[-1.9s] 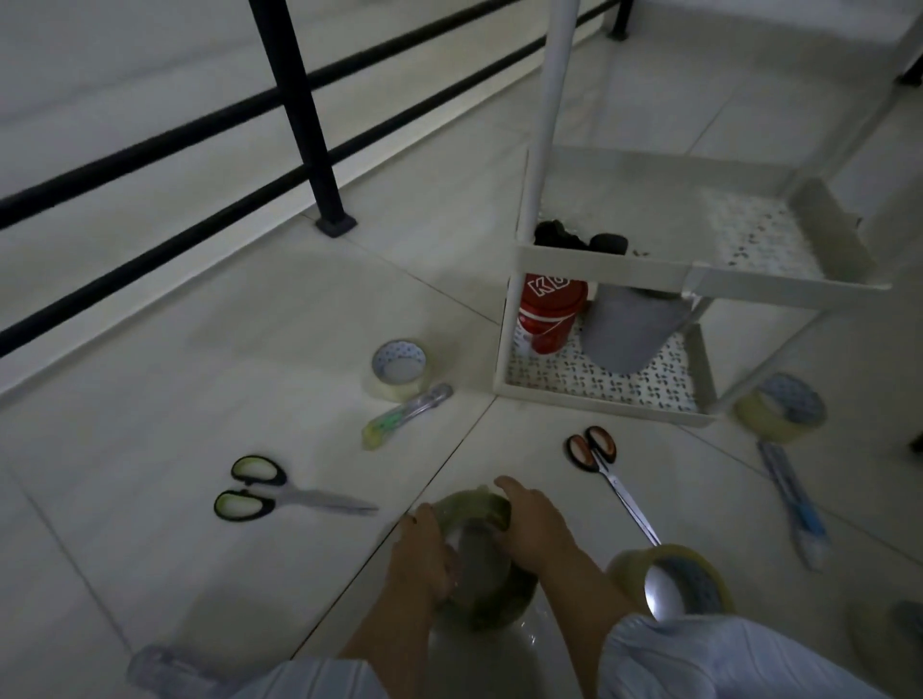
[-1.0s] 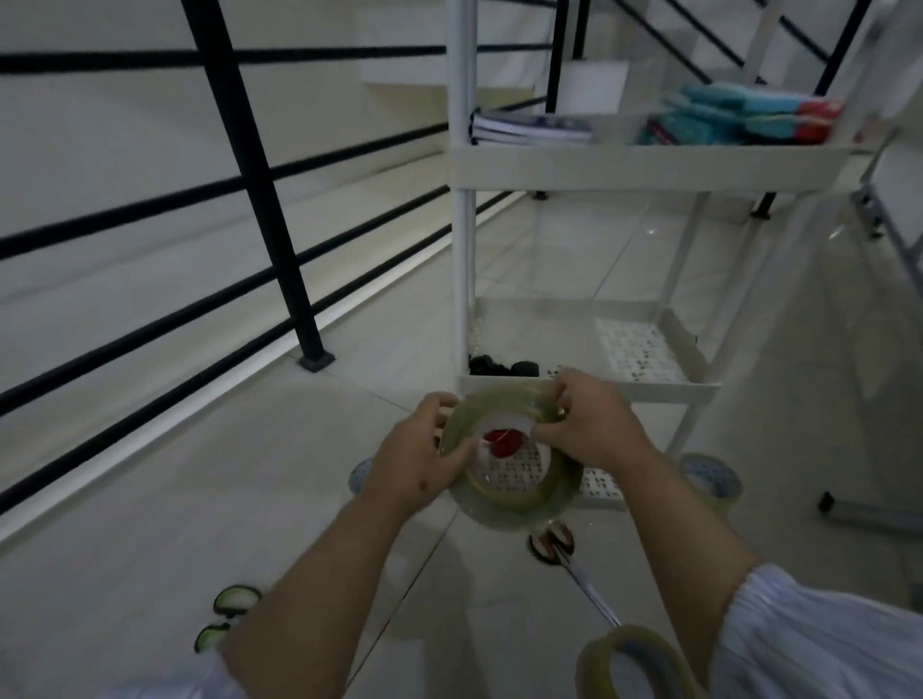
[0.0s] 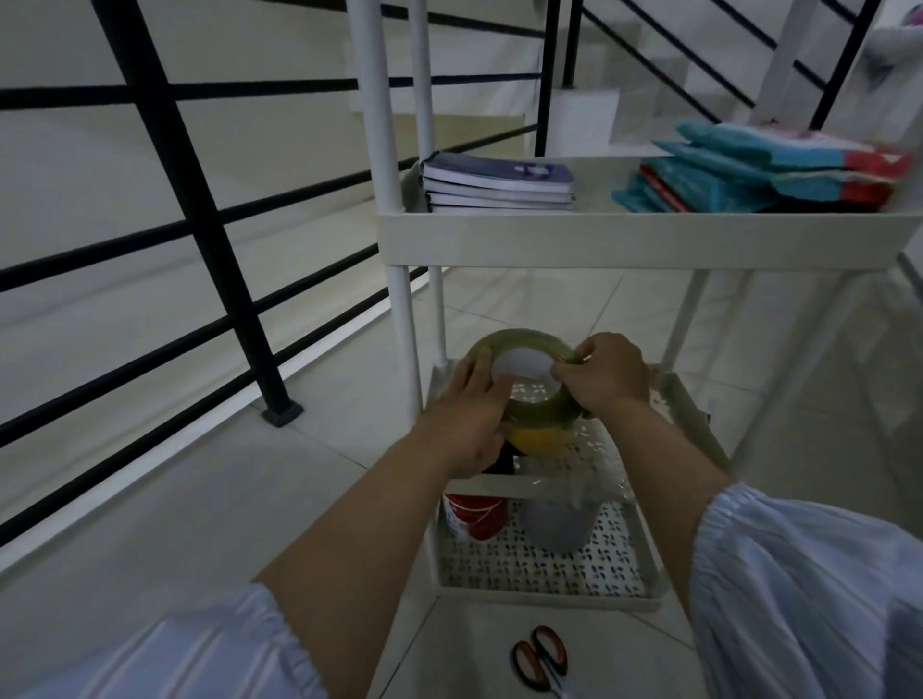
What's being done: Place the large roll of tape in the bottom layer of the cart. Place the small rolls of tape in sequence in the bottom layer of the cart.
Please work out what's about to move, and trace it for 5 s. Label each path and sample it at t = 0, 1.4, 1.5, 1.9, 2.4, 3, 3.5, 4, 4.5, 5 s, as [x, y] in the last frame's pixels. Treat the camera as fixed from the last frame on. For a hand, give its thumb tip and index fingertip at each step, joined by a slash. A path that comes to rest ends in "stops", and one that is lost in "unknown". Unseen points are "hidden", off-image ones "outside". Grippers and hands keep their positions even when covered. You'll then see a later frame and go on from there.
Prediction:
large olive-green tape roll: [525, 375] [480, 389] stops
thick yellowish tape roll: outside outside outside outside outside [671, 479] [602, 388] [555, 368] [563, 376] [567, 377]
left hand: [501, 421]/[512, 367] [571, 576]/[551, 506] [590, 656]/[564, 578] outside outside [684, 549]/[628, 400] [571, 405]/[578, 343] [545, 428]/[548, 348] [560, 425]/[560, 350] [571, 414]/[556, 336]
right hand: [551, 363]/[571, 369] [594, 532]/[586, 488] [608, 640]/[595, 582] outside outside [713, 473]/[709, 451] [617, 374]/[622, 344] [570, 381]/[572, 347] [589, 418]/[579, 346] [606, 404]/[598, 330]

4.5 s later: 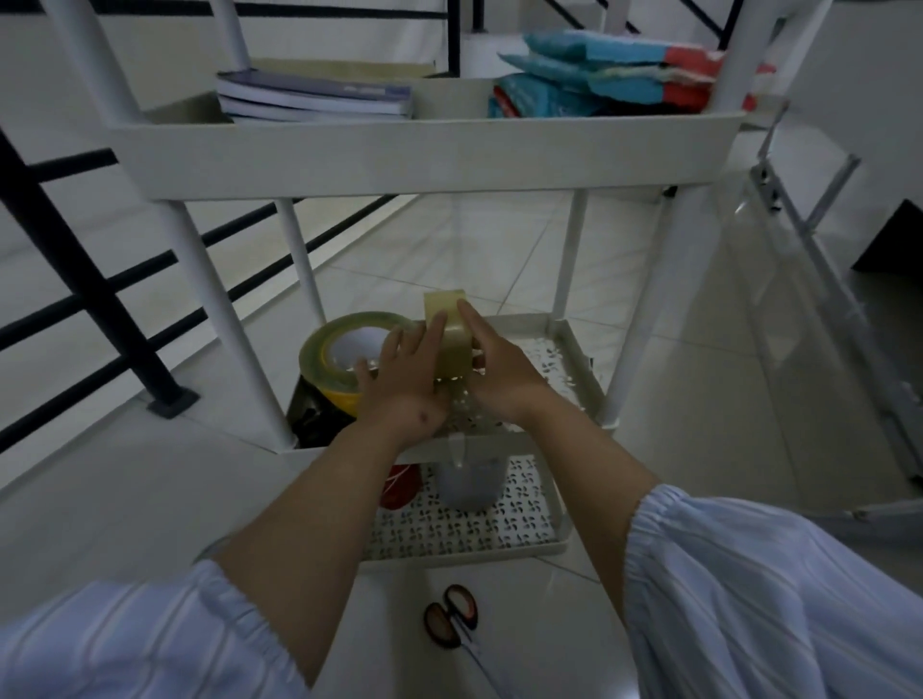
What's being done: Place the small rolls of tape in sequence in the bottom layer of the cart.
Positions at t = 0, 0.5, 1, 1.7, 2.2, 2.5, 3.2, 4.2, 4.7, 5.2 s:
yellowish tape roll: [620, 518] [620, 518] [620, 518] [622, 506] [656, 529] [645, 542] [497, 337] [475, 337] [487, 332] [487, 332]
left hand: [442, 383]/[437, 303] [446, 370]/[424, 287] [632, 548]/[633, 466] [653, 581]/[643, 517] [663, 560]/[656, 497] [666, 577]/[648, 510] [487, 395]/[464, 318] [475, 386]/[451, 302] [666, 594]/[644, 503] outside
right hand: [470, 373]/[458, 298] [478, 356]/[467, 277] [657, 496]/[644, 475] [643, 530]/[635, 513] [670, 530]/[666, 492] [664, 562]/[640, 503] [522, 371]/[502, 305] [511, 363]/[490, 277] [685, 538]/[669, 480] outside

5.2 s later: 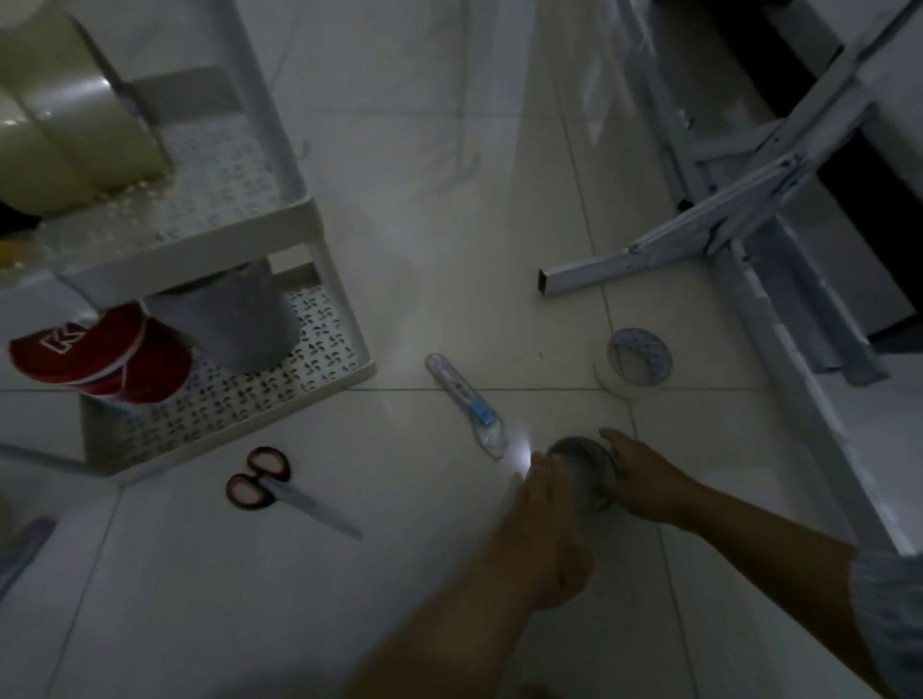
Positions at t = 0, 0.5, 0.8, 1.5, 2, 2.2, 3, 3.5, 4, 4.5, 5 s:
whitish clear tape roll: [581, 474] [481, 434] [299, 374] outside [152, 70] [148, 71] [159, 83] stops
thin clear tape roll: [633, 362] [633, 362] [633, 362] [633, 362] [633, 362] [633, 362] [633, 362] [632, 361] [632, 357] [535, 329] [242, 287]
left hand: [583, 533]/[546, 448] [490, 443]/[456, 399] [279, 396]/[224, 319] [114, 176]/[19, 12] [115, 204]/[36, 43] [113, 196]/[37, 44] [350, 359]/[349, 280] [564, 402]/[565, 336] [642, 419]/[603, 350] [553, 387]/[499, 311] [249, 358]/[153, 263]
right hand: [586, 476]/[599, 424] [507, 450]/[492, 389] [299, 404]/[249, 297] [77, 25]/outside [124, 93]/outside [140, 121]/[96, 17] [433, 363]/[417, 300] [623, 373]/[660, 328] [628, 373]/[654, 342] [549, 357]/[558, 294] [235, 351]/[226, 206]

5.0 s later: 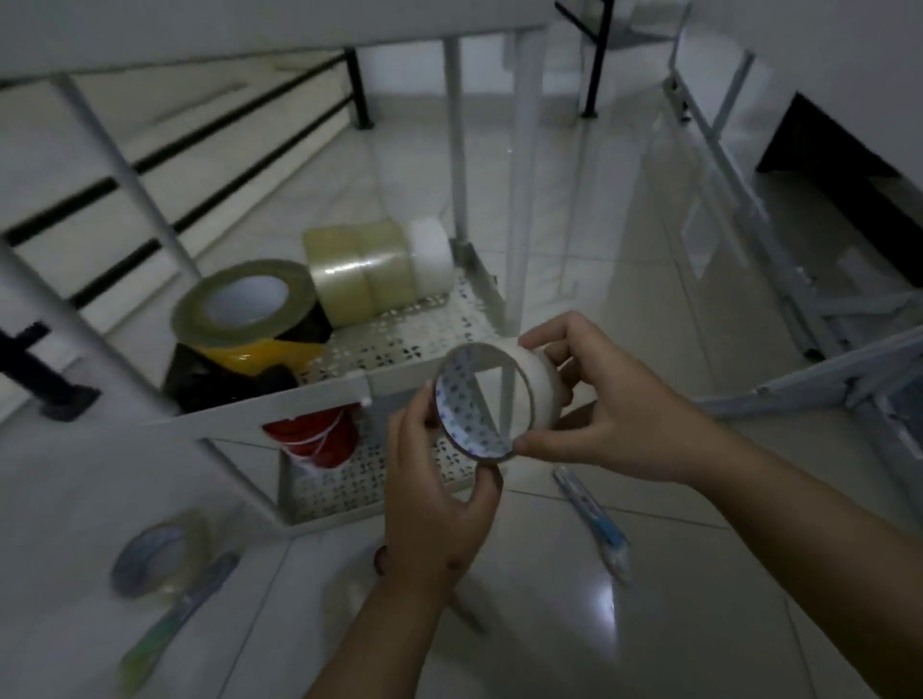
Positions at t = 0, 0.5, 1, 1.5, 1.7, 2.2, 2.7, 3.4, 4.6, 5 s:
thin clear tape roll: [495, 399] [330, 303] [353, 325] [347, 339] stops
pale clear tape roll: [160, 558] [160, 558] [160, 558] [160, 558] [160, 558] [160, 558] [159, 563] [156, 576] [419, 316] [433, 290]
left hand: [492, 450]/[441, 376] [362, 336]/[324, 277] [364, 345]/[316, 285] [342, 349]/[303, 317] [329, 358]/[300, 317] [199, 546]/[203, 509] [152, 589]/[125, 583] [147, 610]/[101, 590] [397, 348]/[368, 299] [404, 321]/[386, 270]
right hand: [509, 446]/[515, 351] [355, 307]/[371, 240] [377, 317]/[362, 291] [369, 331]/[365, 294] [369, 336]/[372, 299] [193, 488]/[199, 477] [168, 568]/[171, 533] [144, 606]/[137, 558] [427, 356]/[427, 341] [462, 361]/[451, 328]

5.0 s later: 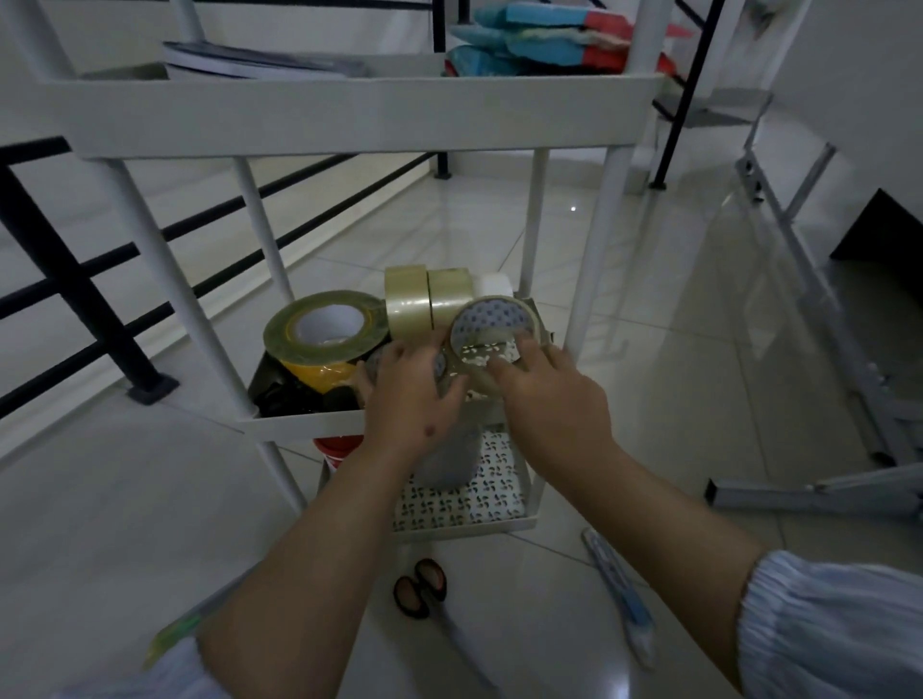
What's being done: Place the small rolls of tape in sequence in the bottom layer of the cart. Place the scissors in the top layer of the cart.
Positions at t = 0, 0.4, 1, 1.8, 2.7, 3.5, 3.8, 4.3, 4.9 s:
pale clear tape roll: [493, 340] [493, 364] stops
orange-and-black scissors: [438, 610] [438, 610] [438, 610] [429, 603] [319, 196] hidden hidden hidden hidden
left hand: [464, 364]/[454, 317] [462, 380]/[454, 341] [405, 499]/[404, 449] [414, 612]/[394, 559] [260, 216]/[218, 120] [282, 118]/[246, 147] [174, 140]/[202, 53] outside outside
right hand: [512, 409]/[505, 376] [505, 403]/[489, 369] [449, 541]/[441, 506] [459, 614]/[442, 605] [425, 240]/[397, 207] [296, 94]/[281, 94] [213, 1]/outside [82, 537]/[67, 484] outside

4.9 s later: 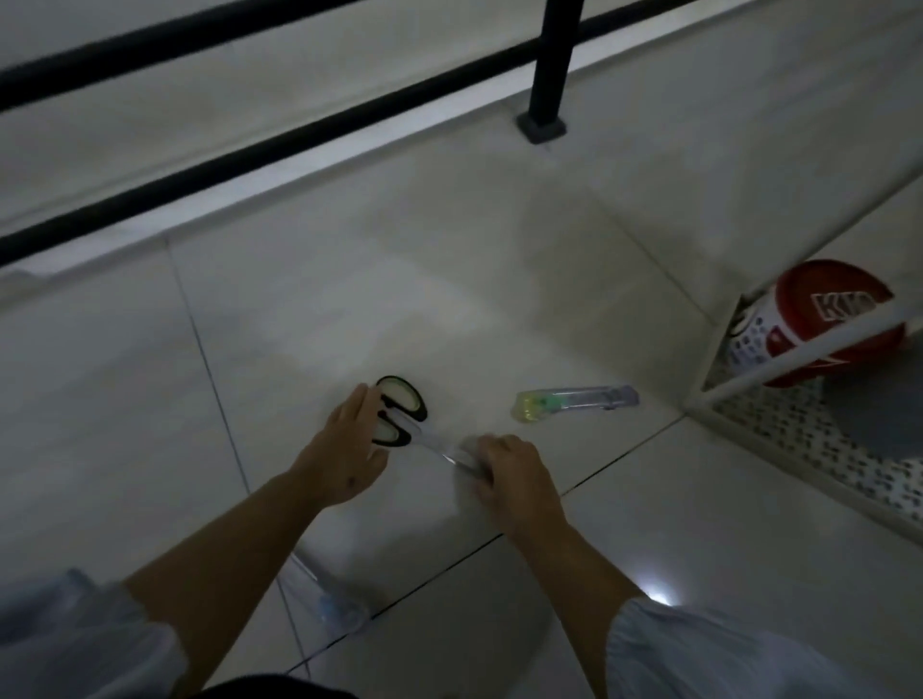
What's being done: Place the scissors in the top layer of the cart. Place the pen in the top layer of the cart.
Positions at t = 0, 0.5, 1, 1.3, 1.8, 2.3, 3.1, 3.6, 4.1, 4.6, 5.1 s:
green-and-black scissors: [418, 429] [438, 435] [677, 375] hidden hidden hidden hidden hidden hidden hidden hidden
blue pen-like cutter in clear wrap: [326, 594] [326, 594] [326, 594] [326, 594] [326, 594] [326, 594] [326, 594] [326, 594] [316, 592] [339, 558] [556, 398]
left hand: [395, 441]/[371, 387] [404, 460]/[402, 395] [621, 425]/[621, 326] unknown
right hand: [477, 467]/[467, 435] [519, 469]/[501, 436] [803, 444]/[754, 404] unknown

